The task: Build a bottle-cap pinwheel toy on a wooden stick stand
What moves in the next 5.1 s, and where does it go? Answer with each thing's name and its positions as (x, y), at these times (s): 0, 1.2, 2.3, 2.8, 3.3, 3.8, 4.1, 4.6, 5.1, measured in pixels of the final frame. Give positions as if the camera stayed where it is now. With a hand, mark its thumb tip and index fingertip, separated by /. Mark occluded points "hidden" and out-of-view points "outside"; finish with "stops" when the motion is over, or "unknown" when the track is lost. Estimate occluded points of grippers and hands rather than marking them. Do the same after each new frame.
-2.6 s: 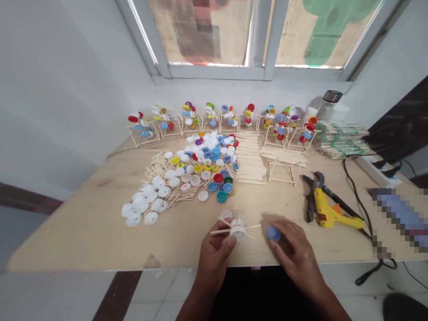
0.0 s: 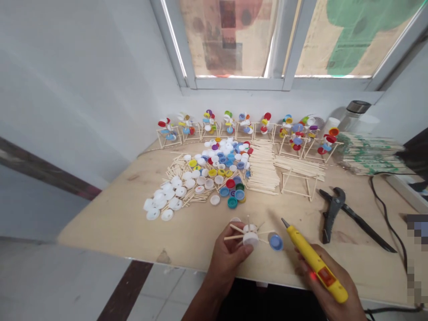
yellow hot glue gun: (313, 259) (299, 271) (295, 269) (296, 269) (297, 271) (296, 270) (300, 273) (296, 270) (295, 272)
right hand: (306, 267)/(302, 253) (293, 277)/(293, 280) (288, 273)/(297, 285) (285, 272)/(301, 289) (287, 271)/(308, 294) (288, 272)/(298, 286) (289, 274)/(308, 294) stops

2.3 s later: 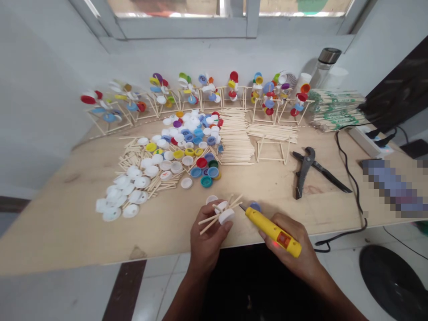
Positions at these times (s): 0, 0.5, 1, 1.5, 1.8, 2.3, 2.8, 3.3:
right hand: (265, 234)/(273, 242) (263, 233)/(277, 243) (264, 232)/(283, 246) (265, 233)/(275, 242) (266, 234)/(283, 246) stops

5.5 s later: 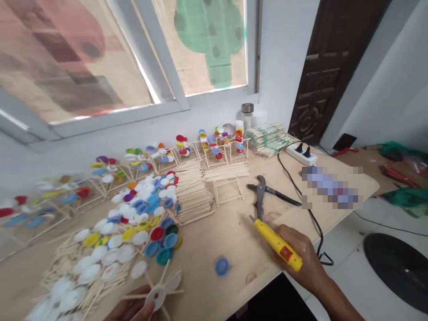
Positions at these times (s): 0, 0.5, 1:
yellow hot glue gun: (275, 242) (268, 252) (240, 257)
right hand: (275, 246)/(274, 246) (270, 250)/(273, 256) (247, 252)/(248, 254)

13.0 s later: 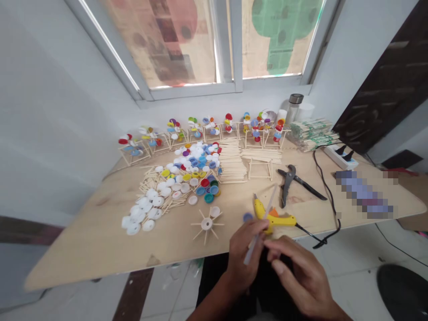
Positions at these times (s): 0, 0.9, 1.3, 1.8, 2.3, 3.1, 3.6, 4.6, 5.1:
long translucent glue stick: (261, 225) (249, 251) (276, 246) (289, 263) (291, 265) (293, 268) (293, 269) (296, 267) (288, 267)
left hand: (261, 239)/(268, 226) (240, 236)/(246, 256) (242, 232)/(247, 225) (256, 219)/(264, 216) (256, 218)/(266, 216) (259, 220)/(266, 216) (261, 221)/(267, 216) (262, 219)/(269, 213) (261, 217)/(267, 212)
right hand: (278, 260)/(269, 244) (261, 269)/(253, 268) (287, 264)/(277, 263) (299, 283)/(291, 284) (298, 283)/(289, 278) (299, 285)/(291, 279) (298, 285)/(290, 278) (297, 278)/(289, 274) (282, 265)/(274, 263)

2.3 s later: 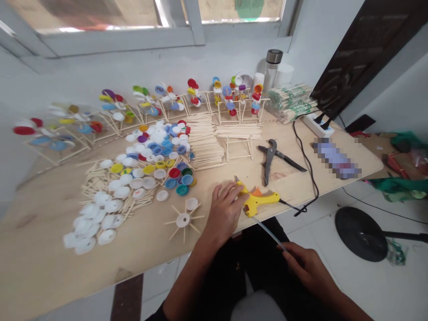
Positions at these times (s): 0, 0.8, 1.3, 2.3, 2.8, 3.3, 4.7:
long translucent glue stick: (277, 241) (278, 241) (279, 242) (281, 242) (274, 245) (277, 249) (271, 248)
left hand: (240, 204)/(250, 199) (243, 204)/(250, 199) (245, 205)/(251, 199) (246, 203)/(253, 196) (245, 201)/(251, 194) (240, 209)/(248, 202) (243, 260)/(238, 271)
right hand: (284, 254)/(274, 250) (284, 254)/(276, 249) (283, 255)/(276, 248) (283, 250)/(274, 246) (269, 242)/(261, 240) (268, 238)/(260, 233) (269, 196)/(260, 185)

